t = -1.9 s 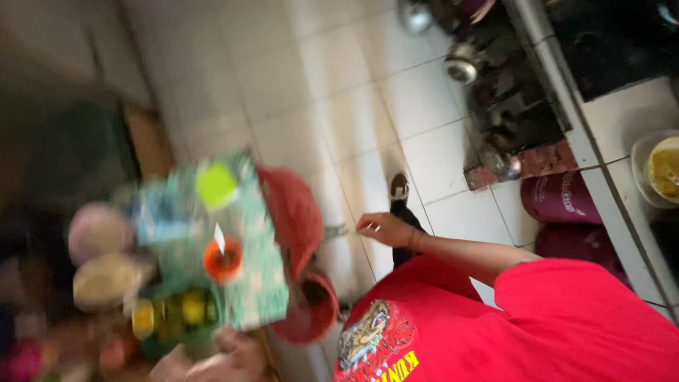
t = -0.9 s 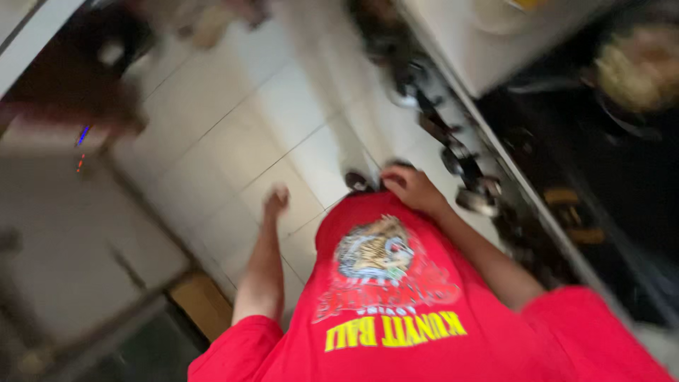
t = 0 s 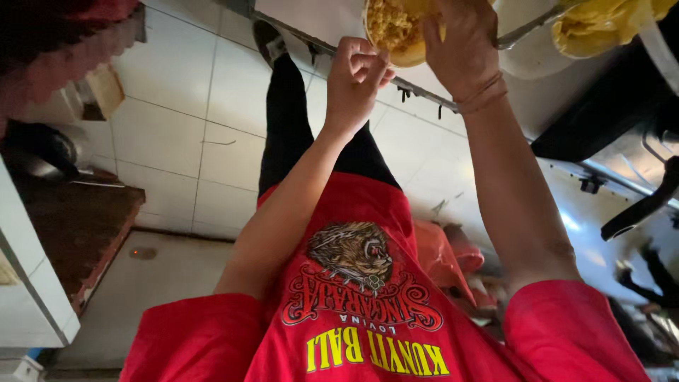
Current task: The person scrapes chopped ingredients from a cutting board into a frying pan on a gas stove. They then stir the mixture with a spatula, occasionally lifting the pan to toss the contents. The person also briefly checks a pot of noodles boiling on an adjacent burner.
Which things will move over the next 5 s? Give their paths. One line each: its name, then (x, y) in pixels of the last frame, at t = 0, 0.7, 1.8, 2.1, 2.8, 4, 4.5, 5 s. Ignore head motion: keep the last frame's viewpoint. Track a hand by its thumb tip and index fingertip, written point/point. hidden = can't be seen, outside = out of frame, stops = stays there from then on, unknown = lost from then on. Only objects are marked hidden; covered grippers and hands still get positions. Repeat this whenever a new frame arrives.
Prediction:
left hand: (383, 59)/(374, 56) (404, 75)/(390, 70) (452, 109)/(442, 97) (455, 117)/(444, 104) (414, 90)/(400, 84) (363, 86)/(360, 74) (356, 107)/(350, 98) (417, 89)/(416, 82)
right hand: (427, 21)/(428, 1) (441, 52)/(459, 24) (468, 97)/(484, 72) (476, 100)/(487, 83) (433, 57)/(435, 42) outside outside (432, 51)/(431, 45)

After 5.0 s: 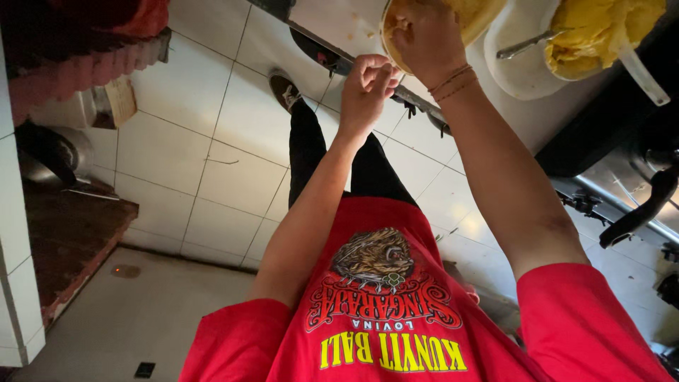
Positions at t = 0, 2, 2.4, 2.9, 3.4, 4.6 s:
green spatula with wooden handle: hidden outside (259, 68) (453, 262) outside outside
black frying pan: (666, 178) (666, 178) (666, 178) (666, 178) outside outside
left hand: (388, 65)/(388, 62) outside outside (431, 298)/(454, 291) (633, 185)/(613, 190) (662, 188)/(648, 188)
right hand: (399, 26)/(397, 20) (308, 351)/(323, 345) (219, 188)/(202, 173) (421, 349)/(449, 350) outside outside

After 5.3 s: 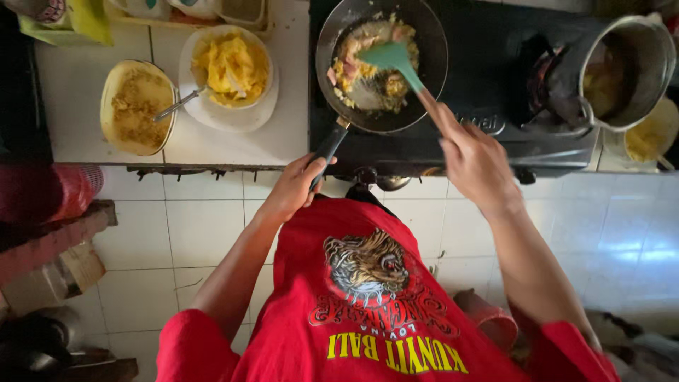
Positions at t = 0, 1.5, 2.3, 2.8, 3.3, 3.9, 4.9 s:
green spatula with wooden handle: (424, 98) (432, 153) (399, 81) (398, 127) (427, 163) (438, 115) (420, 119)
black frying pan: (382, 64) (379, 73) (381, 67) (382, 73) (383, 81) (380, 78) (387, 80)
left hand: (320, 159)/(332, 162) (311, 158)/(321, 163) (315, 160)/(323, 165) (317, 159)/(321, 168) (317, 162)/(325, 166) (317, 163)/(324, 169) (323, 165)/(326, 176)
right hand: (440, 138)/(438, 99) (457, 202)/(452, 169) (397, 128)/(403, 96) (404, 172)/(404, 133) (440, 201)/(438, 163) (442, 159)/(446, 125) (413, 159)/(415, 124)

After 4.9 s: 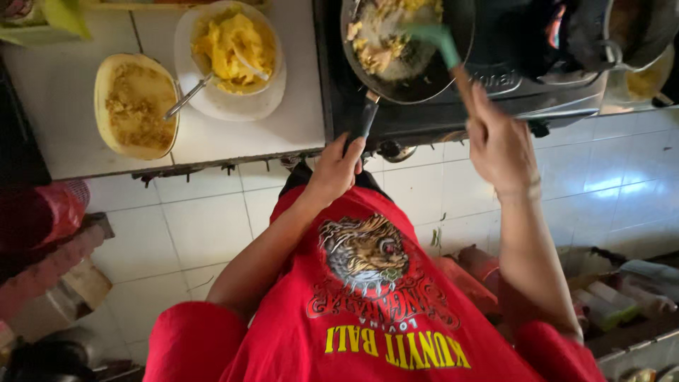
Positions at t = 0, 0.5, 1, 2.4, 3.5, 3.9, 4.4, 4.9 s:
green spatula with wooden handle: (459, 75) (435, 54) (471, 37) (440, 56) (477, 60) (447, 59) (468, 56) (469, 113)
left hand: (362, 139)/(362, 151) (361, 138)/(364, 147) (361, 138)/(363, 149) (359, 133)/(361, 139) (360, 134)/(362, 145) (360, 137)/(362, 143) (362, 136)/(363, 147) (357, 134)/(361, 136)
right hand: (464, 118)/(466, 81) (455, 99)/(456, 58) (473, 87)/(482, 50) (461, 109)/(463, 70) (487, 110)/(489, 69) (468, 109)/(472, 69) (471, 102)/(475, 67) (493, 161)/(490, 122)

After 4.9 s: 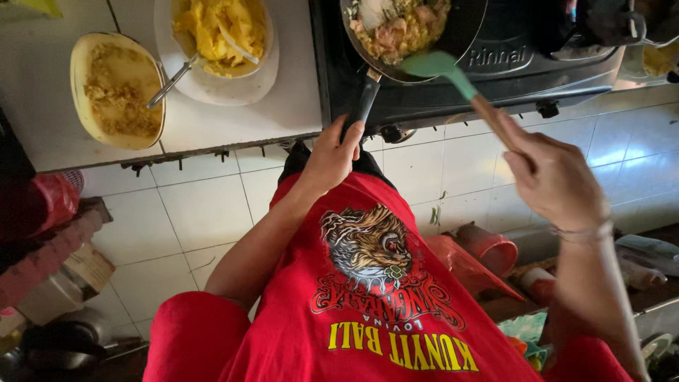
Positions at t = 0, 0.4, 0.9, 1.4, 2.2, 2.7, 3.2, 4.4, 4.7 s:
green spatula with wooden handle: (480, 104) (439, 85) (462, 61) (514, 77) outside outside outside (473, 65) (460, 41)
black frying pan: (414, 20) (418, 20) (416, 19) (416, 19) outside outside outside (442, 36) (431, 24)
left hand: (360, 126)/(363, 127) (363, 123)/(362, 136) (360, 123)/(361, 130) (361, 123)/(360, 136) (358, 121)/(355, 137) (355, 124)/(356, 133) (353, 119)/(350, 136) (362, 140)/(360, 133) (343, 134)/(356, 138)
right hand: (503, 156)/(502, 114) (461, 135)/(462, 93) (483, 115)/(486, 71) (537, 117)/(532, 78) (511, 10)/outside outside outside (471, 87)/(481, 95) (460, 64)/(469, 77)

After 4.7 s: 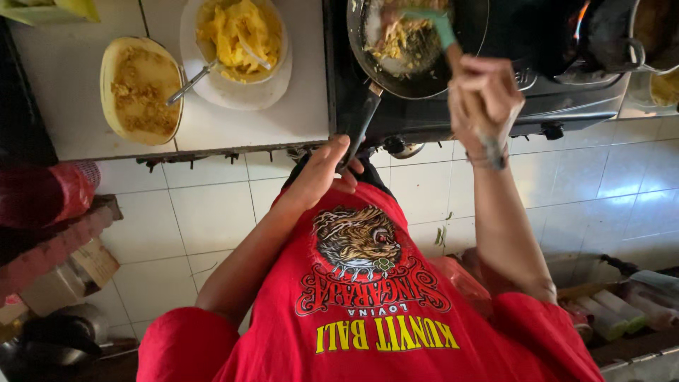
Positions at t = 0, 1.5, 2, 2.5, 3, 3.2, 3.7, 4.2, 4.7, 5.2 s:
green spatula with wooden handle: (455, 57) (468, 96) (435, 67) (472, 85) (452, 88) (471, 68) (436, 84) (451, 89) (442, 69) (455, 74)
left hand: (343, 139)/(357, 145) (304, 144)/(323, 149) (303, 144)/(320, 148) (367, 162)/(368, 170) (397, 158)/(399, 165) (367, 168)/(369, 169) (271, 194)/(269, 195) (273, 180)/(273, 182) (266, 187)/(268, 189) (267, 186)/(269, 188)
right hand: (455, 78)/(463, 90) (466, 113)/(473, 124) (436, 89)/(443, 99) (466, 97)/(474, 106) (456, 98)/(464, 109) (467, 80)/(475, 87) (437, 96)/(444, 106) (449, 106)/(457, 115) (439, 84)/(447, 92) (456, 86)/(464, 98)

